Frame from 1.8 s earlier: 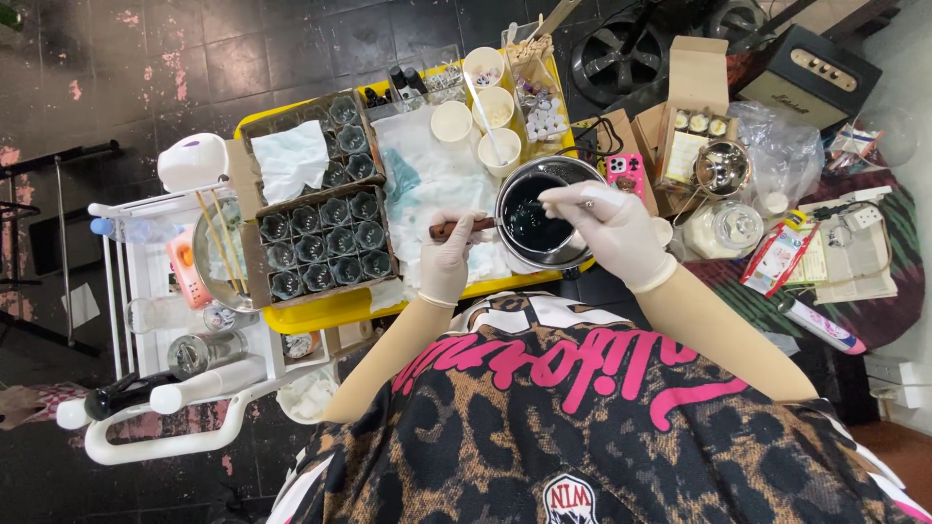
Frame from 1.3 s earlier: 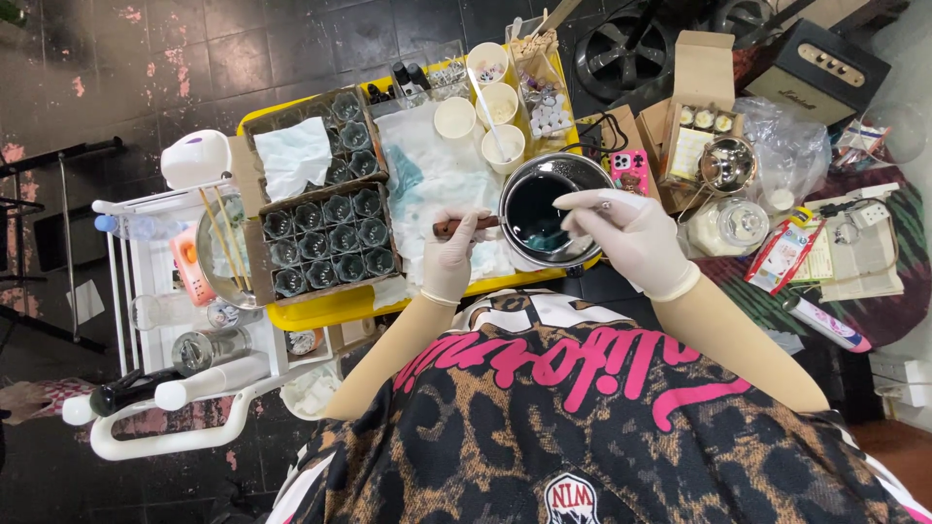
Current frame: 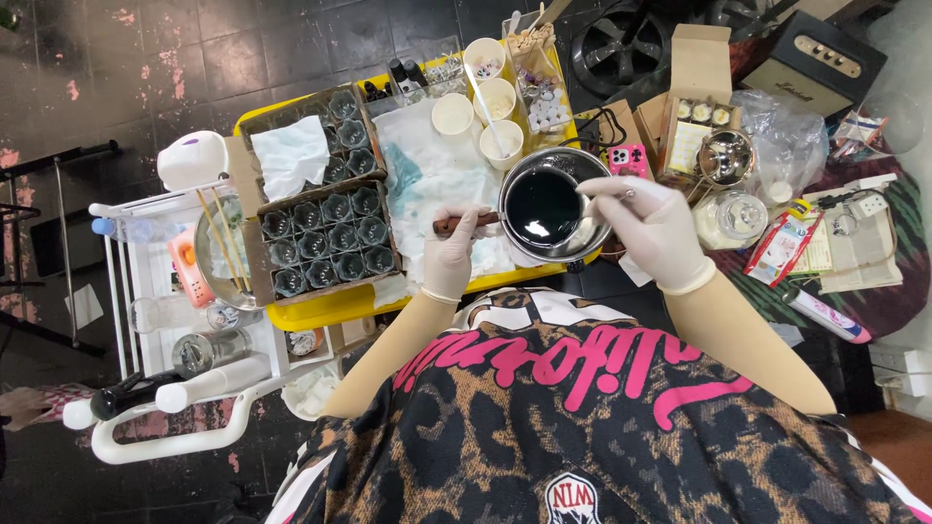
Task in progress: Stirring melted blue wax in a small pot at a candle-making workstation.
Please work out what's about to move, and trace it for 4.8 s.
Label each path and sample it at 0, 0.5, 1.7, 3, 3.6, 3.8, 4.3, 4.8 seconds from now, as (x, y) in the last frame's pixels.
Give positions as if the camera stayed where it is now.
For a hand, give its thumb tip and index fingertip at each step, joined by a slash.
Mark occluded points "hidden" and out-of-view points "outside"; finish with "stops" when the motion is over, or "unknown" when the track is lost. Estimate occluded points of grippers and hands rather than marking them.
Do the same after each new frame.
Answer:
long thin metal stirring spoon: (594, 213) (589, 195) (600, 207) (601, 210) (601, 211) (601, 209) (598, 183) (563, 226)
right hand: (601, 202)/(585, 191) (601, 197)/(587, 186) (644, 174)/(630, 166) (640, 180)/(626, 169) (629, 187)/(616, 174) (636, 182)/(623, 172) (631, 183)/(620, 171) (571, 224)/(556, 216)

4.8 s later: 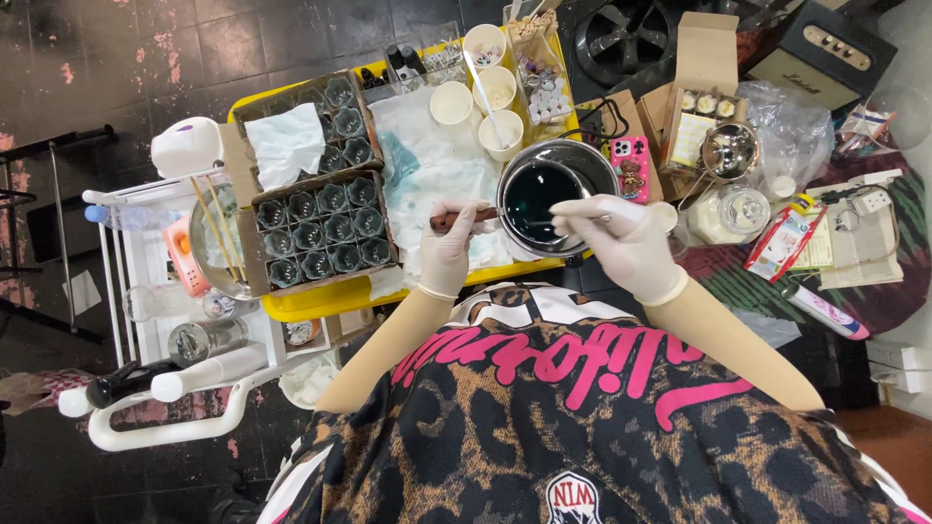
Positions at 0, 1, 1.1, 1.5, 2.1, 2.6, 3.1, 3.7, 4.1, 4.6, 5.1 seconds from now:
long thin metal stirring spoon: (566, 221) (577, 183) (584, 192) (568, 195) (567, 198) (569, 223) (595, 212) (610, 193) (595, 218) (624, 195) (610, 198)
right hand: (575, 218)/(559, 210) (575, 185)/(565, 173) (583, 190)/(571, 175) (570, 197)/(556, 185) (575, 202)/(561, 193) (575, 223)/(559, 211) (601, 205)/(587, 193) (634, 188)/(622, 175) (614, 208)/(601, 194) (650, 184)/(639, 168) (664, 175)/(652, 160)

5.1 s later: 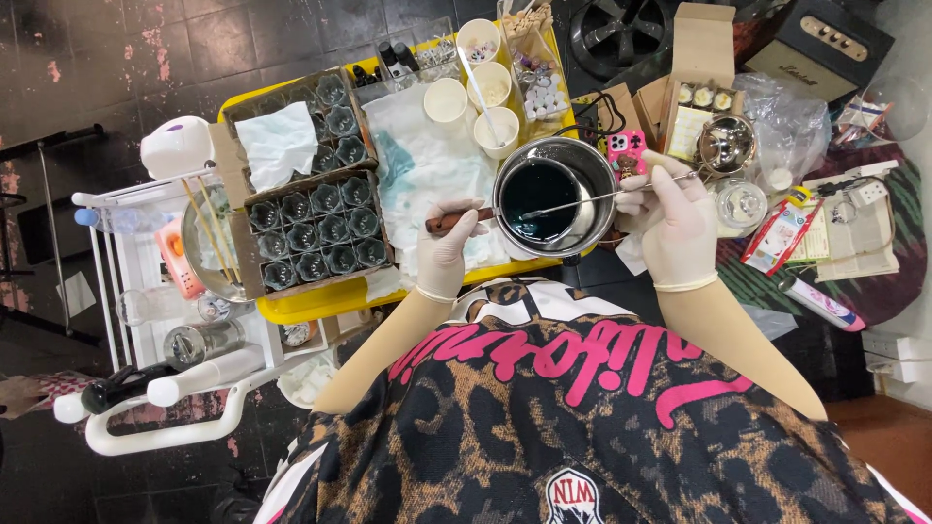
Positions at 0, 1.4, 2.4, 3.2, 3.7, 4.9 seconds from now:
long thin metal stirring spoon: (609, 195) (617, 188) (669, 176) (667, 174) (646, 176) (674, 161)
left hand: (470, 216)/(468, 204) (457, 216)/(451, 197) (462, 217)/(455, 201) (460, 216)/(455, 202) (461, 213)/(454, 198) (466, 224)/(430, 191)
right hand: (662, 172)/(651, 157) (669, 178)/(664, 153) (734, 156)/(739, 134) (718, 149)/(719, 135) (699, 164)/(699, 142) (736, 153)/(734, 129)

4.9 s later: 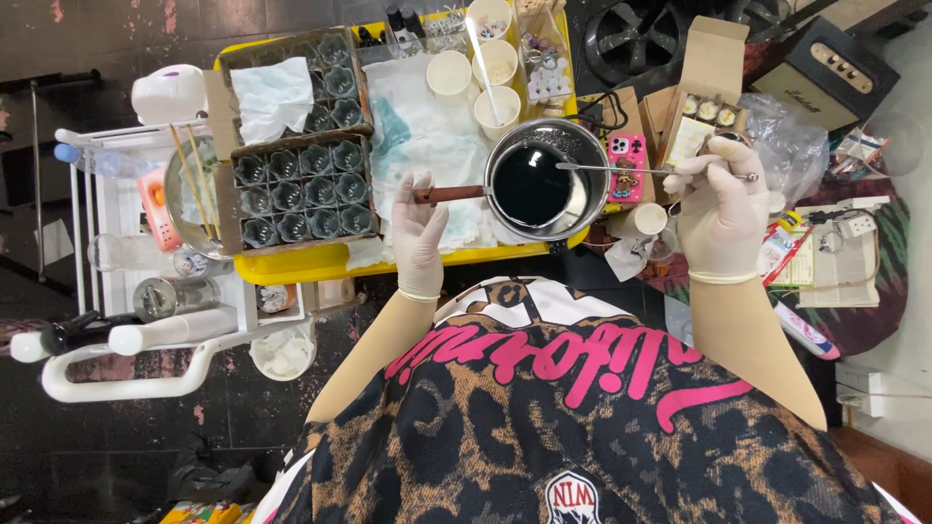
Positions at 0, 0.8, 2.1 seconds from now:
long thin metal stirring spoon: (655, 172) (688, 204) hidden
left hand: (445, 213)/(413, 175) (430, 206)/(427, 173) (338, 220)/(342, 201)
right hand: (716, 171)/(717, 146) (758, 227)/(768, 207) (452, 249)/(436, 212)

